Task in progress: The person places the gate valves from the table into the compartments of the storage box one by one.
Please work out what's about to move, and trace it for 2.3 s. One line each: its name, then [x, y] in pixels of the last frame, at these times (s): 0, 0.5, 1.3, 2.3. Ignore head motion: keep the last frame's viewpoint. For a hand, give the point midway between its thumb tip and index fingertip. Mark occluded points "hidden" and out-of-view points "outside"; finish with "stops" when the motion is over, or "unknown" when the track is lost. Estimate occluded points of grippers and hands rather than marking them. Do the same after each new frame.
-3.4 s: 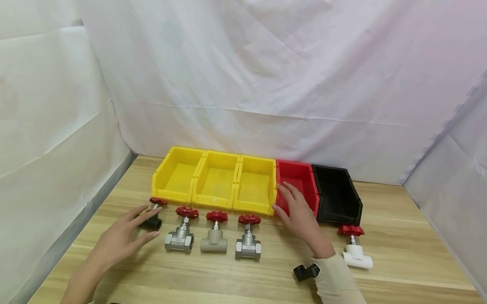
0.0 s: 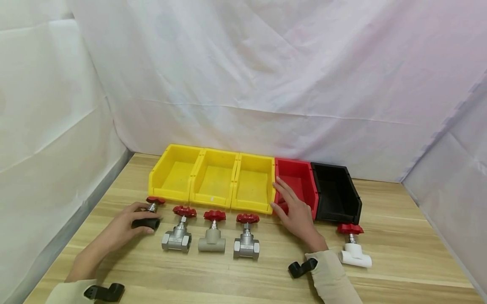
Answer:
black gate valve with red handwheel: [151, 214] [151, 214] [153, 207] [171, 181]
left hand: [154, 225] [155, 226] [155, 219] [173, 192]

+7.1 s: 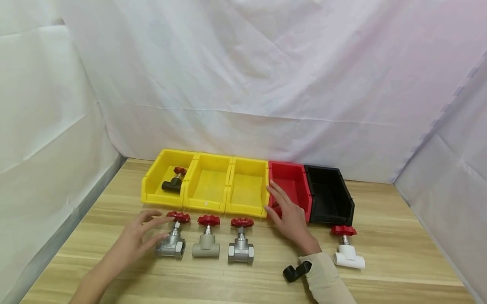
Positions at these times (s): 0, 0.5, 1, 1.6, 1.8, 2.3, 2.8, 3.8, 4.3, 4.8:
silver metal gate valve with red handwheel: [174, 237] [174, 237] [174, 237] [174, 237] [174, 237] [174, 237] [174, 237] [174, 235] [174, 231] [179, 222]
left hand: [169, 230] [177, 243] [180, 249] [181, 250] [181, 251] [181, 251] [181, 251] [179, 250] [179, 245] [184, 236]

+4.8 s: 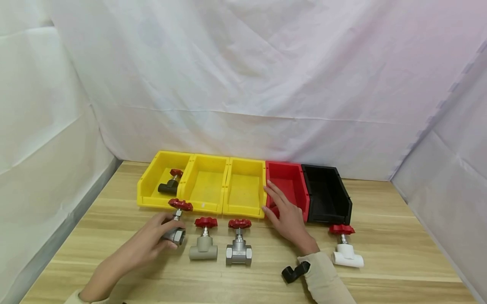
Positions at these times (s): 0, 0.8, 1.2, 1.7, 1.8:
silver metal gate valve with red handwheel: [175, 225] [189, 203] [195, 194] [200, 188] [202, 186]
left hand: [180, 238] [194, 216] [199, 206] [205, 199] [207, 198]

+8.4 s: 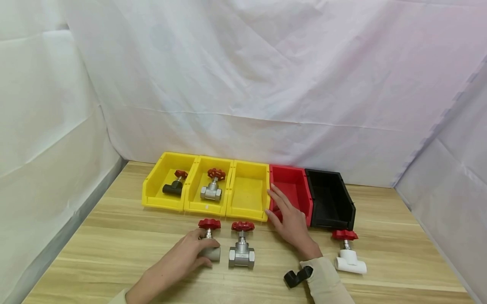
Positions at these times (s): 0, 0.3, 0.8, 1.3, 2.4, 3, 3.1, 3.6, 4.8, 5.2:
gray plastic gate valve with red handwheel: [208, 243] [208, 243] [209, 244] [209, 244] [219, 228] [231, 215] [233, 211] [240, 202] [252, 188] [252, 188]
left hand: [215, 258] [215, 258] [216, 258] [215, 258] [227, 242] [238, 229] [239, 225] [245, 214] [259, 198] [258, 197]

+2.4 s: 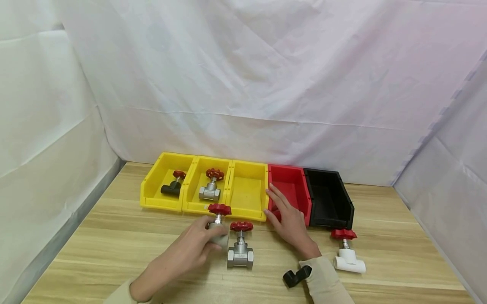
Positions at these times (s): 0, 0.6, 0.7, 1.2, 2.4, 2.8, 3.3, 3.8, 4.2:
gray plastic gate valve with red handwheel: [218, 229] [230, 215] [231, 211] [238, 202] [250, 188] [250, 187] [251, 189] [250, 193] [250, 194]
left hand: [225, 242] [236, 230] [237, 225] [243, 214] [258, 198] [257, 197] [257, 199] stops

